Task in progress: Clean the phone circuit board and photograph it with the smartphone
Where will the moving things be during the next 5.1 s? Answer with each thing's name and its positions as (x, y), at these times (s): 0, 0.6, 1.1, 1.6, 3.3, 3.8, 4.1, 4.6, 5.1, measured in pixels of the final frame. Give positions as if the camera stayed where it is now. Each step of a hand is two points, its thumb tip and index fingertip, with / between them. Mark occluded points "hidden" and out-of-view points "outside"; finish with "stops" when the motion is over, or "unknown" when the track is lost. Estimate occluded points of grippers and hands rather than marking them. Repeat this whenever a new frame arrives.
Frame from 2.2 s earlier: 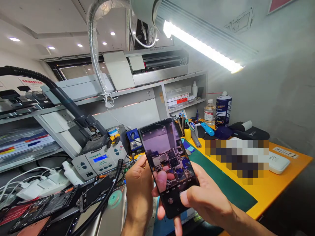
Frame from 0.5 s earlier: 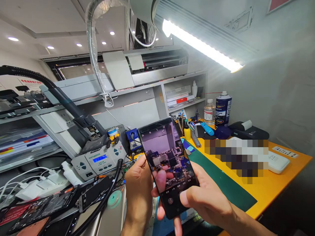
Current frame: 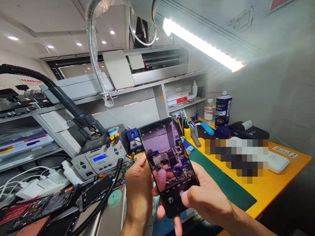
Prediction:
black smartphone: (167, 166) (168, 166) (167, 166) (167, 166) (167, 167) (167, 149) (169, 135) (166, 136) (166, 138)
left hand: (158, 154)/(160, 163) (156, 152)/(161, 166) (157, 152)/(161, 165) (158, 153)/(161, 164) (160, 159)/(159, 169) unknown
right hand: (178, 203)/(157, 170) (178, 202)/(157, 171) (178, 202)/(157, 170) (177, 202)/(156, 171) (176, 201)/(158, 178) (180, 183)/(156, 153) (182, 170)/(158, 140) (179, 170)/(158, 143) (179, 173)/(156, 144)

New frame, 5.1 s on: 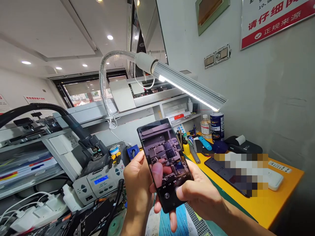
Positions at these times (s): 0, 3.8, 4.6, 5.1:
right hand: (176, 199)/(157, 170) (177, 203)/(158, 176) (177, 201)/(160, 182) (177, 198)/(163, 177)

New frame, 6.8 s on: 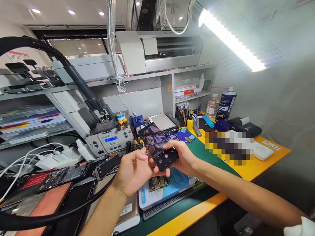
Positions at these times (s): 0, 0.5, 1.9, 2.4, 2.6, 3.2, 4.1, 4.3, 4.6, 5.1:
black smartphone: (158, 146) (148, 153) (149, 154) (149, 153) (151, 153) (152, 154) (152, 156) (153, 157) (151, 155) (147, 153)
left hand: (148, 158)/(160, 147) (131, 157)/(153, 143) (135, 162)/(152, 143) (135, 163)/(151, 142) (137, 163)/(151, 142) (138, 163)/(152, 142) (139, 161)/(154, 143) (141, 160)/(155, 144) (139, 159)/(153, 143) (135, 160)/(149, 140)
right hand: (155, 144)/(149, 147) (152, 147)/(148, 151) (163, 163)/(150, 151) (164, 163)/(152, 152) (160, 161)/(152, 152) (162, 161)/(155, 153) (161, 147)/(158, 144) (161, 146)/(157, 145) (164, 146)/(160, 148) (168, 165)/(162, 171)

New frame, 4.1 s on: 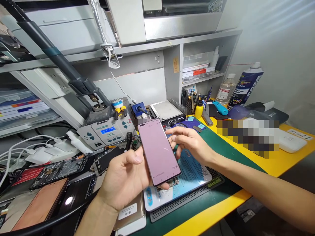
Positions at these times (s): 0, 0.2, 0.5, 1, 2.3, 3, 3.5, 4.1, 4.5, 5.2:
black smartphone: (158, 151) (159, 151) (157, 150) (153, 147) (156, 149) stops
left hand: (142, 158)/(160, 135) (145, 157)/(161, 135) (143, 156)/(159, 134) (137, 157)/(153, 131) (151, 164)/(152, 133) (151, 167)/(154, 133) (151, 172)/(156, 134) (150, 172)/(154, 133) (151, 165)/(155, 133) (153, 165)/(155, 134)
right hand: (170, 140)/(164, 135) (169, 139)/(163, 137) (174, 138)/(168, 141) (181, 163)/(173, 170) (179, 151)/(170, 157) (180, 154)/(171, 159) (182, 166)/(177, 176) (180, 152)/(166, 151) (178, 144)/(166, 145) (175, 152)/(161, 146)

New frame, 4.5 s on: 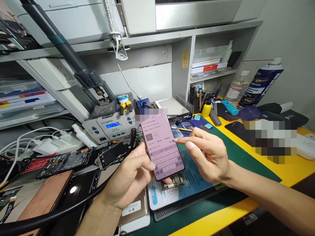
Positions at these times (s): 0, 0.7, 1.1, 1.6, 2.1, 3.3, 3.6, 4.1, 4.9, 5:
left hand: (159, 164)/(161, 131) (160, 164)/(162, 132) (166, 168)/(163, 134) (167, 167)/(164, 137) (164, 168)/(162, 134) (156, 157)/(157, 129) (157, 157)/(157, 129) (157, 160)/(157, 130) (159, 164)/(159, 129) (159, 164)/(158, 130)
right hand: (188, 144)/(174, 143) (184, 151)/(169, 144) (191, 157)/(174, 154) (187, 159)/(172, 157) (187, 165)/(172, 163) (193, 161)/(180, 162) (192, 162)/(178, 163) (192, 165)/(179, 167) (190, 157)/(176, 154) (190, 157)/(175, 155)

